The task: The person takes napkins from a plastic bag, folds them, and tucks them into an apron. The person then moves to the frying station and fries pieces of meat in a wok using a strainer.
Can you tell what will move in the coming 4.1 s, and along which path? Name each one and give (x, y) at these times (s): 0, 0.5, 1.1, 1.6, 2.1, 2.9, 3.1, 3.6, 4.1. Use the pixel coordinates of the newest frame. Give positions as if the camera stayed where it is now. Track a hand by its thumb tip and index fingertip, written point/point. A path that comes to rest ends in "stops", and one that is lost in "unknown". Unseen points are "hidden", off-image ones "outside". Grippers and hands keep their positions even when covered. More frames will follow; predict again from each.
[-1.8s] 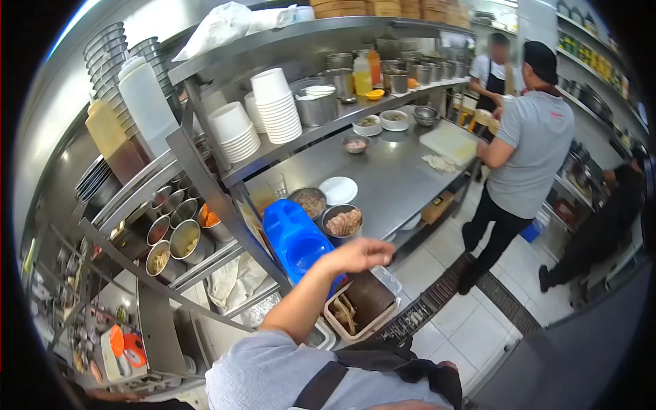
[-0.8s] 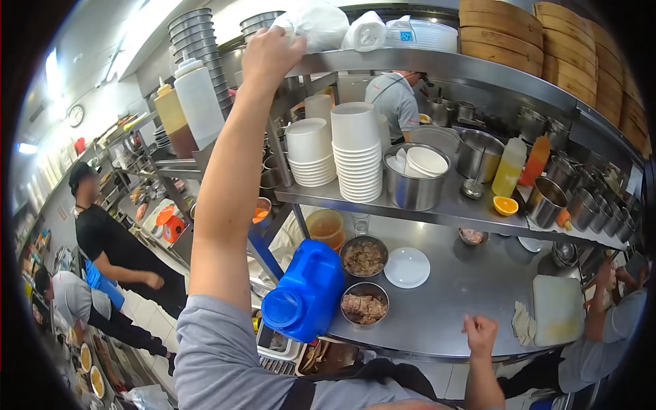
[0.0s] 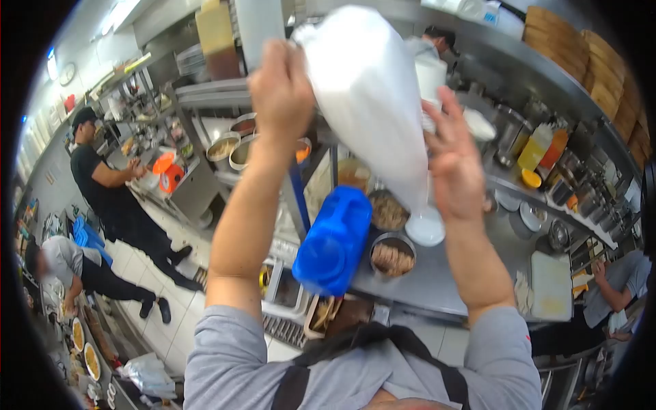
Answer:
plastic bag of white napkins: (364, 92) (303, 254) (328, 318) (343, 320) (332, 327) (331, 318) (338, 304) (337, 306) (334, 328)
left hand: (297, 50)/(293, 57) (280, 236)/(296, 222) (317, 300)/(319, 292) (321, 306)/(327, 298) (323, 303)/(323, 290) (309, 310)/(313, 294) (309, 285)/(308, 279) (307, 293)/(303, 293) (308, 305)/(314, 297)
right hand: (421, 156)/(438, 94) (329, 291)/(337, 266) (336, 312)/(338, 298) (351, 309)/(349, 302) (337, 306)/(331, 301) (332, 291)/(326, 284) (344, 282)/(343, 273) (349, 309)/(359, 305) (342, 327)/(350, 321)

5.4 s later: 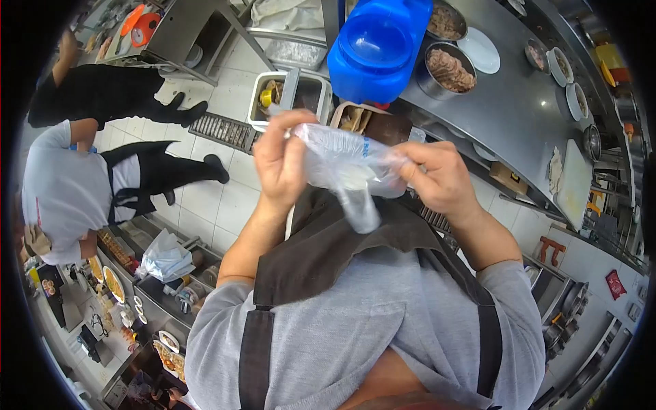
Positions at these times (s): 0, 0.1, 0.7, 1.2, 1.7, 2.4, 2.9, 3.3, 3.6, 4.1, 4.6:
plastic bag of white napkins: (351, 166) (346, 165) (417, 179) (421, 161) (421, 155) hidden hidden hidden hidden hidden hidden
stack of white paper napkins: hidden hidden hidden hidden (356, 134) hidden hidden (422, 1) (214, 111) (154, 146) (108, 89)
left hand: (300, 133)/(307, 118) (285, 137)/(287, 120) (428, 172)/(424, 168) (418, 173)/(431, 165) (355, 82)/(355, 76) unknown
right hand: (396, 166)/(387, 164) (396, 159)/(385, 163) (442, 173)/(436, 173) (446, 154)/(440, 155) (449, 139)/(439, 145) (538, 173)/(534, 166) (503, 193)/(497, 190) (461, 138)/(446, 81) (230, 121)/(225, 106) (150, 135)/(157, 128) (110, 97)/(109, 87)

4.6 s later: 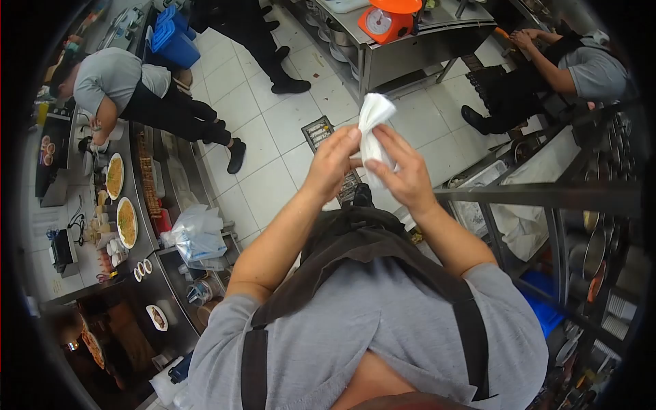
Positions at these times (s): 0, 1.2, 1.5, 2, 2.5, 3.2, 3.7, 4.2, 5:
stack of white paper napkins: (375, 133) (467, 26) (495, 36) (513, 29) (496, 21) (479, 18) (480, 15) (483, 11) outside
left hand: (359, 133)/(371, 129) (463, 15)/(464, 23) (492, 30)/(492, 33) (512, 26)/(510, 28) (495, 11)/(495, 16) (475, 9)/(474, 13) (471, 6)/(469, 5) (481, 11)/(479, 7) outside
right hand: (374, 162)/(379, 132) (468, 26)/(467, 32) (500, 39)/(493, 44) (519, 32)/(514, 38) (505, 24)/(498, 24) (485, 18)/(480, 22) (493, 22)/(489, 23) (490, 18)/(489, 19) (499, 43)/(502, 41)

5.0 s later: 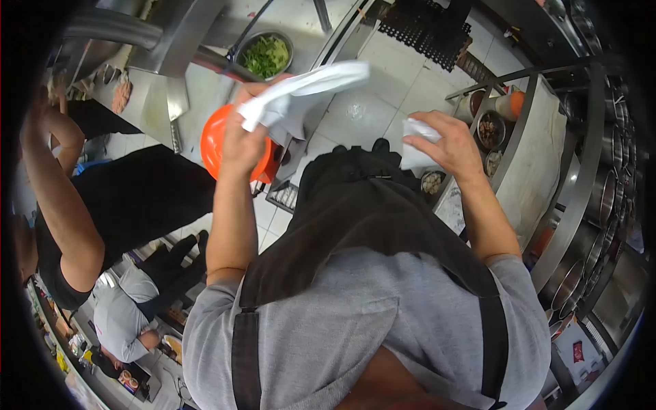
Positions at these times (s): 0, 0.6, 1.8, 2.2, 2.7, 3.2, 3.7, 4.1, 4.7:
stack of white paper napkins: (297, 92) (300, 135) (309, 140) (342, 177) (344, 149) (350, 163) (377, 185) (383, 183) hidden
single white paper napkin: (418, 143) (389, 161) hidden hidden (395, 159) (393, 153) (390, 147) (388, 142) (380, 134)
left hand: (277, 110)/(278, 90) (280, 159)/(287, 138) (315, 156)/(309, 147) (333, 188)/(334, 168) (345, 164)/(339, 148) (347, 191)/(347, 175) (369, 195)/(365, 185) (381, 195)/(363, 194) (380, 186)/(362, 185)
right hand: (413, 138)/(418, 117) (391, 170)/(385, 157) (359, 181)/(372, 175) (377, 186)/(385, 179) (384, 166)/(390, 156) (384, 153)/(386, 146) (377, 151)/(377, 142) (384, 148)/(385, 140) (376, 141)/(380, 132)

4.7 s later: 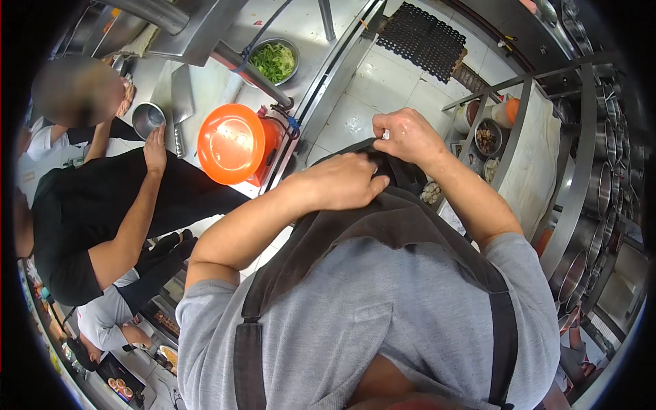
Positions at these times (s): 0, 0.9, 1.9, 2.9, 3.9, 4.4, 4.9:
single white paper napkin: (385, 134) (353, 98) (404, 257) (304, 114) (331, 210) (352, 280) (197, 269)
left hand: (387, 182)/(368, 184) (330, 91)/(331, 83) outside (247, 118)/(245, 111) (293, 388)/(283, 371) (263, 337)/(288, 329) (189, 249)/(183, 189)
right hand: (381, 141)/(385, 133) (343, 59)/(342, 34) (461, 409)/(451, 393) outside/(357, 385) (415, 268)/(346, 190) (373, 95)/(371, 98) (348, 107)/(353, 101)

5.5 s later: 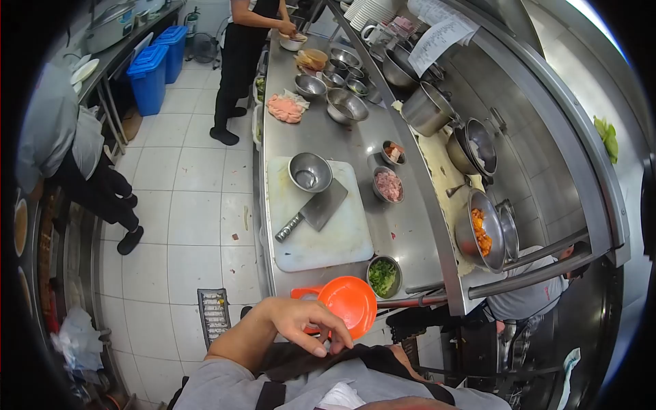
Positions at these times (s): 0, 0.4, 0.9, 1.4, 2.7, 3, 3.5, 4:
left hand: (321, 354)/(347, 347) (309, 320)/(333, 312) (312, 310)/(336, 303) (322, 311)/(335, 305) (324, 311)/(338, 306) (325, 310)/(338, 305) (326, 313)/(339, 308) (332, 322)/(344, 317)
right hand: (376, 351)/(379, 352) (373, 350)/(376, 351) (370, 355)/(373, 356) (368, 354)/(371, 356) stops

